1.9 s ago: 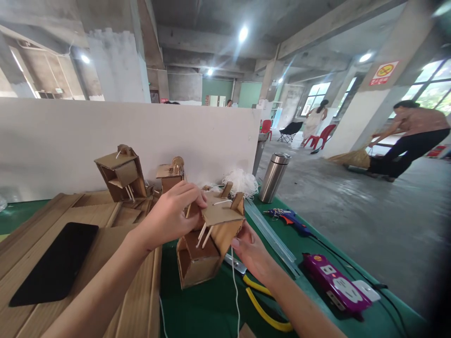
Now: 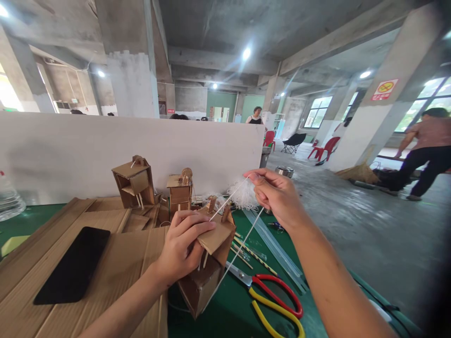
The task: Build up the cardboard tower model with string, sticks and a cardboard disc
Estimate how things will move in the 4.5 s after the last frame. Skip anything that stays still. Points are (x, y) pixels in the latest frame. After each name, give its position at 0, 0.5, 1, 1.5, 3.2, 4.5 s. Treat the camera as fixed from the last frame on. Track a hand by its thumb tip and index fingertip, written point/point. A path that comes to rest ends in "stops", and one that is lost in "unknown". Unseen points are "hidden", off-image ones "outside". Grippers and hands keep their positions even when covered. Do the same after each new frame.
length of white string: (243, 180) (237, 160) (262, 133) (283, 131) (211, 284) (222, 286)
left hand: (200, 233)/(219, 228) (201, 244)/(213, 223) (197, 248)/(206, 226) (194, 240)/(203, 235) (198, 247)/(207, 229) (198, 245)/(207, 232)
right hand: (248, 174)/(243, 176) (241, 152)/(239, 159) (266, 126)/(263, 132) (286, 126)/(284, 128) unknown

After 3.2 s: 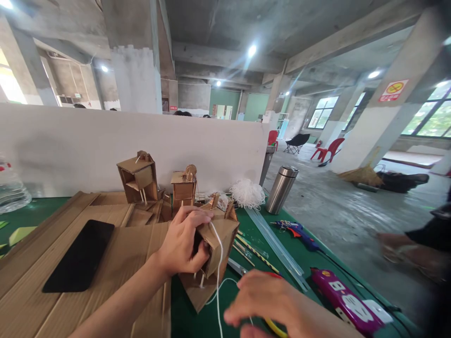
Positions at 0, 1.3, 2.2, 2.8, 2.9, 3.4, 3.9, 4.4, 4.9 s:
cardboard tower with sticks and two top tabs: (211, 253) (211, 251) (211, 252) (224, 235) (226, 233) (225, 234) (220, 233) (214, 239) (212, 245)
length of white string: (218, 277) (230, 279) (234, 285) (244, 279) (244, 279) (244, 279) (238, 283) (228, 272) (228, 272)
left hand: (203, 242)/(213, 224) (203, 239)/(213, 227) (200, 231)/(213, 224) (203, 226)/(203, 209) (201, 226)/(203, 216) (199, 289)/(203, 279) outside (186, 242)/(188, 250) (192, 257)/(193, 247)

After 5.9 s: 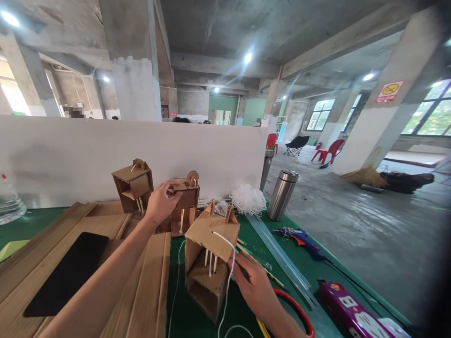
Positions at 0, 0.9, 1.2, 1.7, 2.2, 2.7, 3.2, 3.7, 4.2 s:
left hand: (179, 192)/(179, 186) (191, 199)/(180, 194) (187, 200)/(184, 192) (177, 197)/(181, 191) (174, 197)/(179, 193) (173, 198)/(180, 194) (207, 208)/(215, 198) (208, 218)/(215, 201) (212, 218)/(215, 204)
right hand: (230, 259)/(226, 272) (229, 258)/(223, 267) (228, 259)/(221, 263) (228, 259)/(220, 262) (229, 259)/(223, 268) (228, 259)/(221, 266) (229, 258)/(227, 272) (228, 258)/(230, 275) (228, 258)/(230, 276)

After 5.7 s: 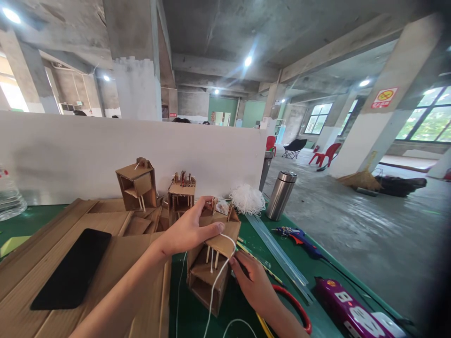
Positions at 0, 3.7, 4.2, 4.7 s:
length of white string: (214, 284) hidden hidden (244, 236)
left hand: (223, 224)/(219, 202) (222, 224)/(217, 199) (222, 223)/(216, 199) (216, 209)/(217, 201)

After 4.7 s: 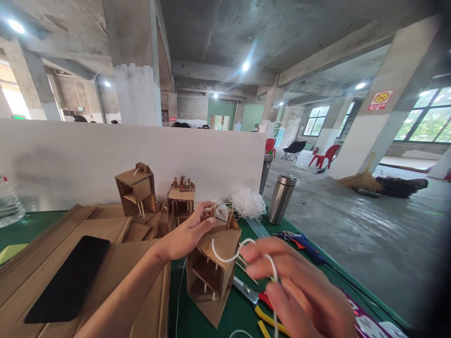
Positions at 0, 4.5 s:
length of white string: (243, 245) (218, 293)
left hand: (216, 216)/(217, 206) (223, 226)/(218, 206)
right hand: (268, 279)/(254, 285) (219, 335)/outside

